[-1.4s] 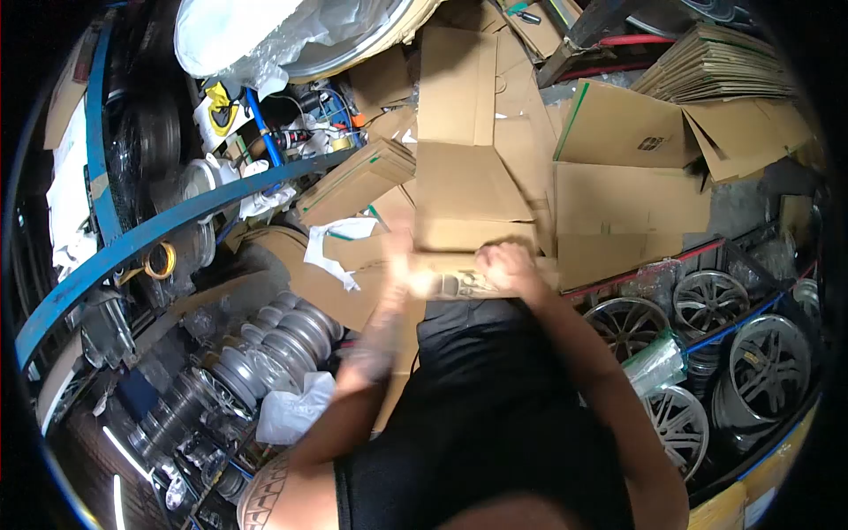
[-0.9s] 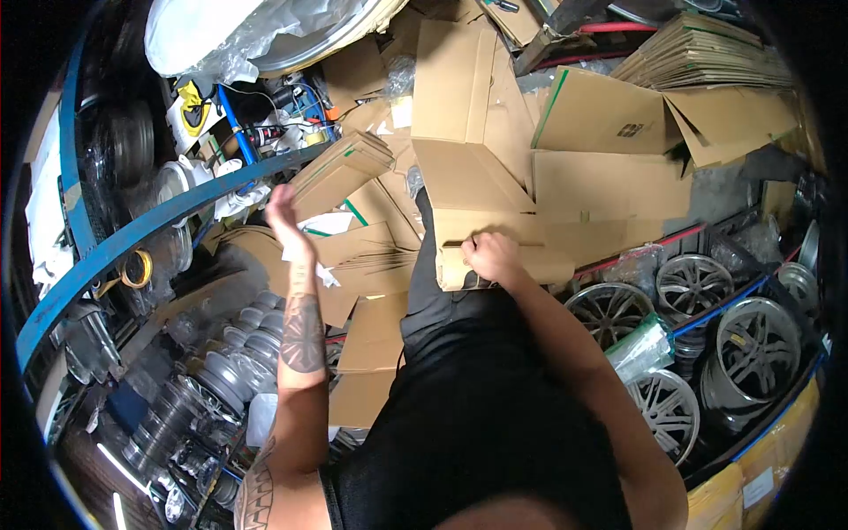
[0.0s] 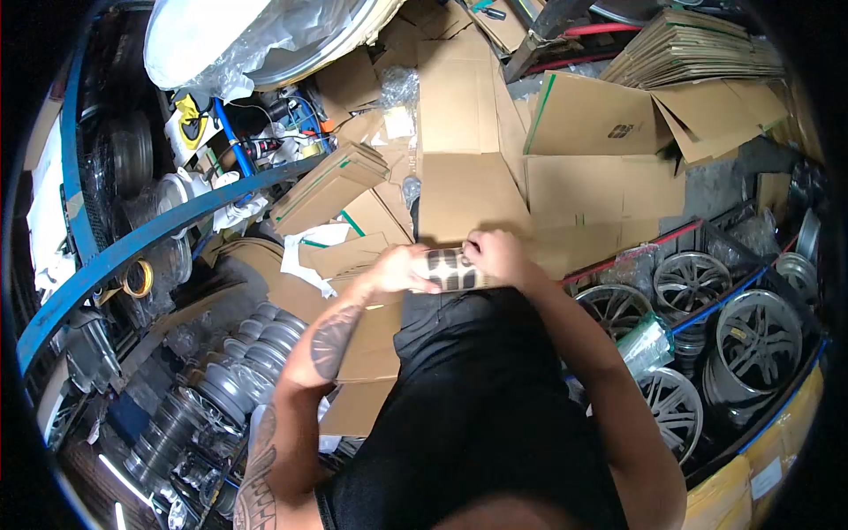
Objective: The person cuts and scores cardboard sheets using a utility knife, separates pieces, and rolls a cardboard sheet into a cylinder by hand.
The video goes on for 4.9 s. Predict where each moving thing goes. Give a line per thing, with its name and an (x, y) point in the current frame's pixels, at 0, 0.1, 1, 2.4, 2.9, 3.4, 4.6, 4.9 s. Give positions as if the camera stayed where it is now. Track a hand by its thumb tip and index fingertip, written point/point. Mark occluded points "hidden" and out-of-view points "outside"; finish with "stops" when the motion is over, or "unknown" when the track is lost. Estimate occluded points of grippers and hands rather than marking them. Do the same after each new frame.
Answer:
long brown cardboard sheet: (465, 193) (463, 199) (442, 219) (432, 228) (425, 232) (430, 248) (409, 227) (421, 264)
left hand: (435, 294)/(430, 258) (411, 295)/(417, 273) (415, 323)/(427, 277) (431, 313)/(421, 271) (425, 257)/(419, 247) (429, 329)/(435, 284) (421, 275)/(417, 232) (435, 339)/(432, 286)
right hand: (465, 248)/(474, 248) (467, 262)/(479, 258) (450, 274)/(458, 267) (446, 260)/(453, 258) (441, 245)/(452, 242) (448, 282)/(459, 272) (422, 221)/(432, 221) (438, 284)/(448, 281)

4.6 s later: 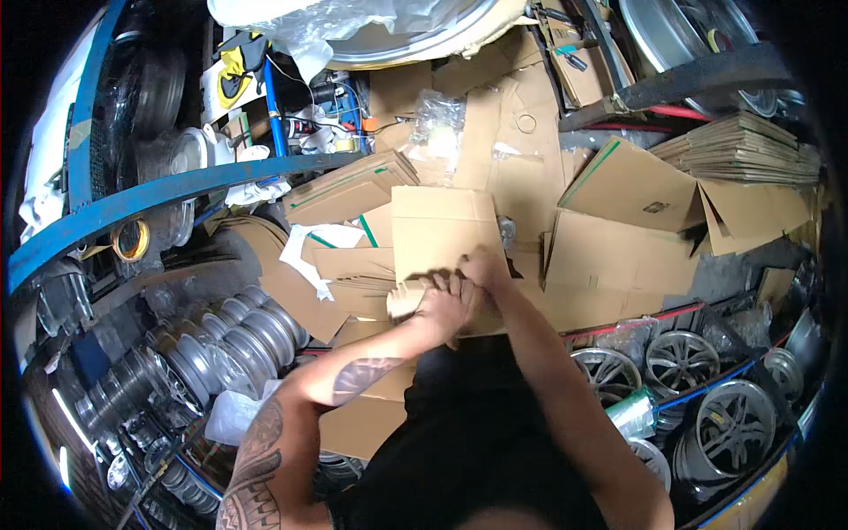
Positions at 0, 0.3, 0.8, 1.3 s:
long brown cardboard sheet: (447, 262) (461, 312) (458, 295) (464, 333)
left hand: (450, 318)/(459, 274) (461, 393)/(471, 339) (459, 322)/(447, 288) (465, 388)/(454, 344)
right hand: (459, 258)/(467, 260) (474, 336)/(481, 333) (458, 273)/(470, 277) (475, 335)/(486, 332)

